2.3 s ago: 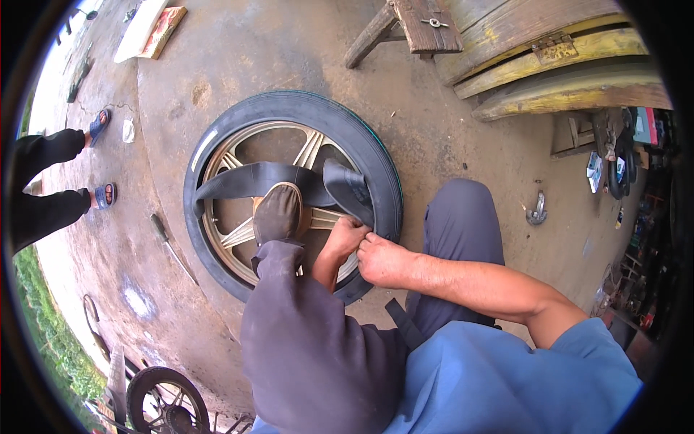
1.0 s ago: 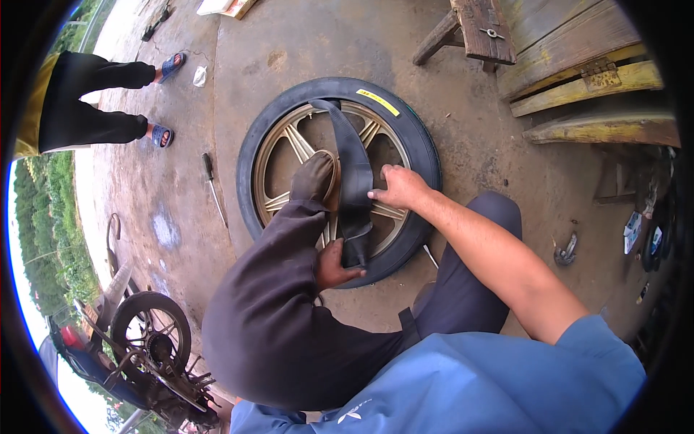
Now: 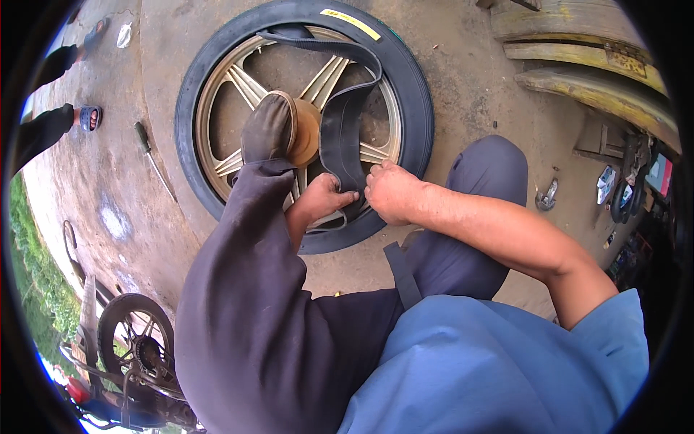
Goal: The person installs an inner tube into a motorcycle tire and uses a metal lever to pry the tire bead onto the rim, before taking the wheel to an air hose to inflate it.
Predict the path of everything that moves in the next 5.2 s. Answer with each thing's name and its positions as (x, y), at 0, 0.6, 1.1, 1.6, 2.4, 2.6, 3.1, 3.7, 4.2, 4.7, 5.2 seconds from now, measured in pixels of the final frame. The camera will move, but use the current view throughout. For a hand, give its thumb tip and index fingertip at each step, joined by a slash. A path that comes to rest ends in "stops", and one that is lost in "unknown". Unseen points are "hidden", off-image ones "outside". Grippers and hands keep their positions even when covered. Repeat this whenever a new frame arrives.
five-spoke motorcycle wheel with black tire: (303, 127) (302, 129) (299, 130) (292, 134) (300, 127) (304, 123) (300, 120) (294, 121) (302, 118) (295, 121) (286, 127)
black rubber inner tube: (345, 125) (370, 109) (367, 88) (357, 106) (357, 106) (366, 117) (380, 109) (390, 192) (391, 194) hidden hidden
left hand: (359, 197)/(353, 200) (365, 218)/(366, 201) (393, 174)/(392, 185) (367, 247)/(344, 234) (322, 234)/(303, 212) (355, 191)/(341, 172) (384, 203)/(389, 197) (389, 119)/(400, 114) (391, 199)/(386, 194) (367, 236)/(356, 222) (342, 271)/(333, 263)
right hand: (386, 206)/(383, 194) (383, 230)/(379, 218) (382, 234)/(377, 220) (398, 134)/(395, 129) (385, 151)/(383, 141) (400, 172)/(390, 152) (402, 187)/(401, 180) (400, 182)/(401, 176) (399, 179)/(401, 173) (379, 81)/(389, 39) (350, 61)/(353, 11)

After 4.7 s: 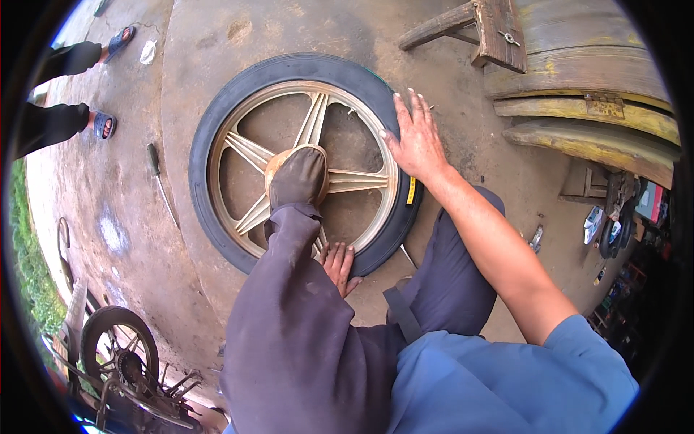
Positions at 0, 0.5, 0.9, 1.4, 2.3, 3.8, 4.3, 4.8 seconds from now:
five-spoke motorcycle wheel with black tire: (306, 169) (296, 174) (291, 177) (291, 182) (290, 167) (215, 369) (219, 386) (253, 389)
left hand: (363, 280)/(353, 266) (336, 311)/(328, 303) (242, 342)/(238, 339) (236, 231)/(205, 229) (297, 166)/(279, 145) unknown
right hand: (382, 140)/(394, 101) (357, 118)/(364, 71) (358, 113)/(363, 68) (358, 111)/(374, 72) (391, 190)/(419, 155) unknown

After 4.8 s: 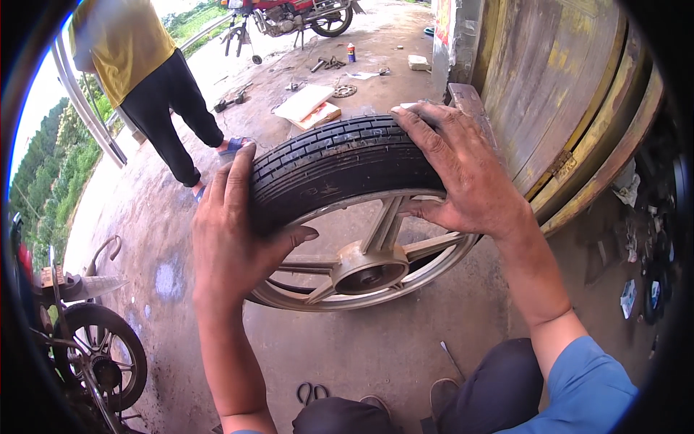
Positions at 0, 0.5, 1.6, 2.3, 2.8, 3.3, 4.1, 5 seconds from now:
five-spoke motorcycle wheel with black tire: (363, 226) (346, 201) (364, 190) (372, 195) (362, 201) (348, 205) (341, 204) (363, 200)
long metal tire lever: (452, 360) (452, 360) hidden hidden (558, 228) (473, 142) (456, 117) (492, 284)
left hand: (290, 224)/(243, 148) (293, 192)/(257, 155) (297, 180)/(265, 143) (324, 161)/(278, 142) (322, 159)/(281, 143) (328, 158)/(282, 159) (324, 159)/(278, 159) (305, 198)/(269, 132)
right hand: (408, 201)/(400, 110) (378, 161)/(399, 108) (471, 381)/(469, 379) (474, 335)/(473, 330) (550, 267)/(551, 258) (557, 204)/(525, 164) (566, 157)/(531, 142) (496, 306)/(498, 300)

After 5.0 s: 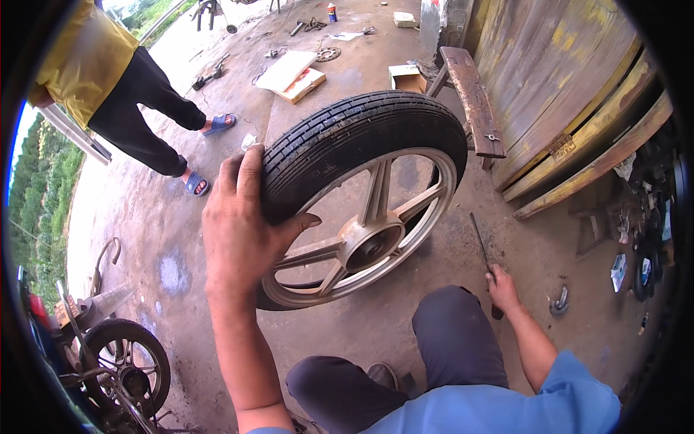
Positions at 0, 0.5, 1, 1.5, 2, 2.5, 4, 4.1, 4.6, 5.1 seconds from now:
five-spoke motorcycle wheel with black tire: (363, 212) (365, 211) (348, 224) (423, 204) (384, 206) (405, 205) (376, 208) (389, 201) (445, 197) (447, 225)
long metal tire lever: (485, 258) (474, 290) (464, 316) stops
left hand: (305, 211)/(258, 149) (292, 192)/(253, 138) (284, 252)/(220, 215) (335, 262)/(303, 258) (378, 278)/(376, 293) (380, 266)/(364, 272) (405, 287)/(405, 299) (403, 277)/(403, 286) (412, 257)/(392, 247) (400, 291)/(361, 278)
right hand: (489, 278)/(490, 272) (422, 231)/(418, 257) (392, 237)/(369, 224) (525, 195)/(500, 180) (360, 171)/(369, 163) (425, 156)/(420, 157) (354, 176)/(360, 170) (373, 169)/(380, 161) (482, 158)/(471, 160) (524, 172)/(508, 166)

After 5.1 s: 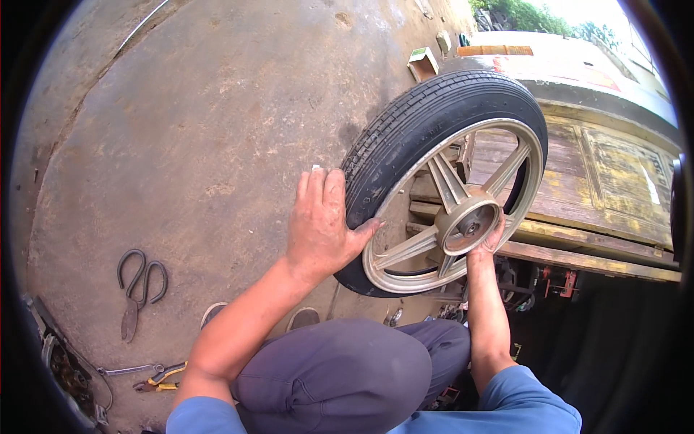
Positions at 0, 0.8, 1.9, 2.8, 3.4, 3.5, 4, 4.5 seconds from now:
five-spoke motorcycle wheel with black tire: (450, 192) (441, 180) (436, 179) (471, 150) (417, 143) (416, 148) (427, 170) (437, 176)
left hand: (375, 222)/(338, 168) (358, 197)/(320, 139) (338, 236)/(306, 173) (362, 196)/(314, 175) (311, 201)/(291, 207) (315, 198)/(295, 195) (345, 206)/(305, 180) (344, 200)/(310, 151)
right hand: (501, 208)/(486, 194) (501, 194)/(482, 179) (501, 195)/(479, 180) (566, 169)/(536, 158) (484, 123)/(463, 123) (482, 137)/(460, 137) (493, 183)/(474, 178) (492, 207)/(473, 187)

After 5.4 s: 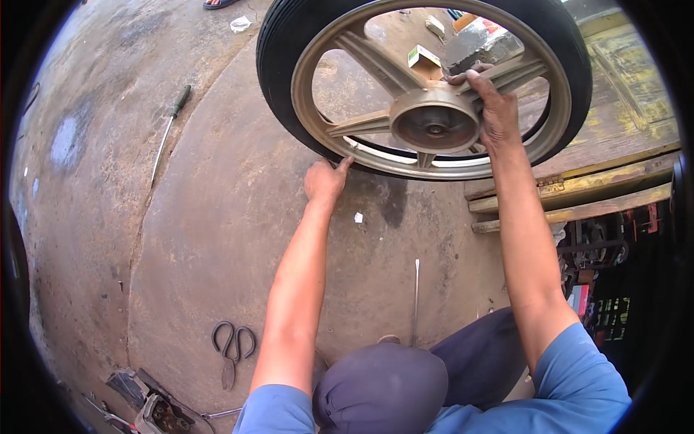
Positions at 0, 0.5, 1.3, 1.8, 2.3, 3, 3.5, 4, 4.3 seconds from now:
five-spoke motorcycle wheel with black tire: (428, 87) (400, 56) (347, 163) (319, 181) (317, 191) (320, 186) (319, 165) (315, 165) (311, 167)
long metal tire lever: (415, 304) (415, 304) (415, 304) (415, 304) (415, 304) (410, 309) (457, 249) (388, 194) (371, 190)
left hand: (352, 159)/(330, 170) (358, 107)/(370, 121) (368, 150)/(383, 144) (320, 209)/(325, 212) (315, 298)/(308, 263) (315, 290)/(324, 264) (334, 275)/(331, 235) (335, 276)/(328, 241) (339, 278)/(333, 247)
right hand: (472, 73)/(467, 69) (385, 79)/(405, 65) (495, 272)/(457, 162) (375, 297)/(362, 247) (333, 308)/(326, 274) (414, 338)/(425, 334) (473, 290)/(470, 279) (421, 156)/(433, 144) (389, 144)/(398, 137)

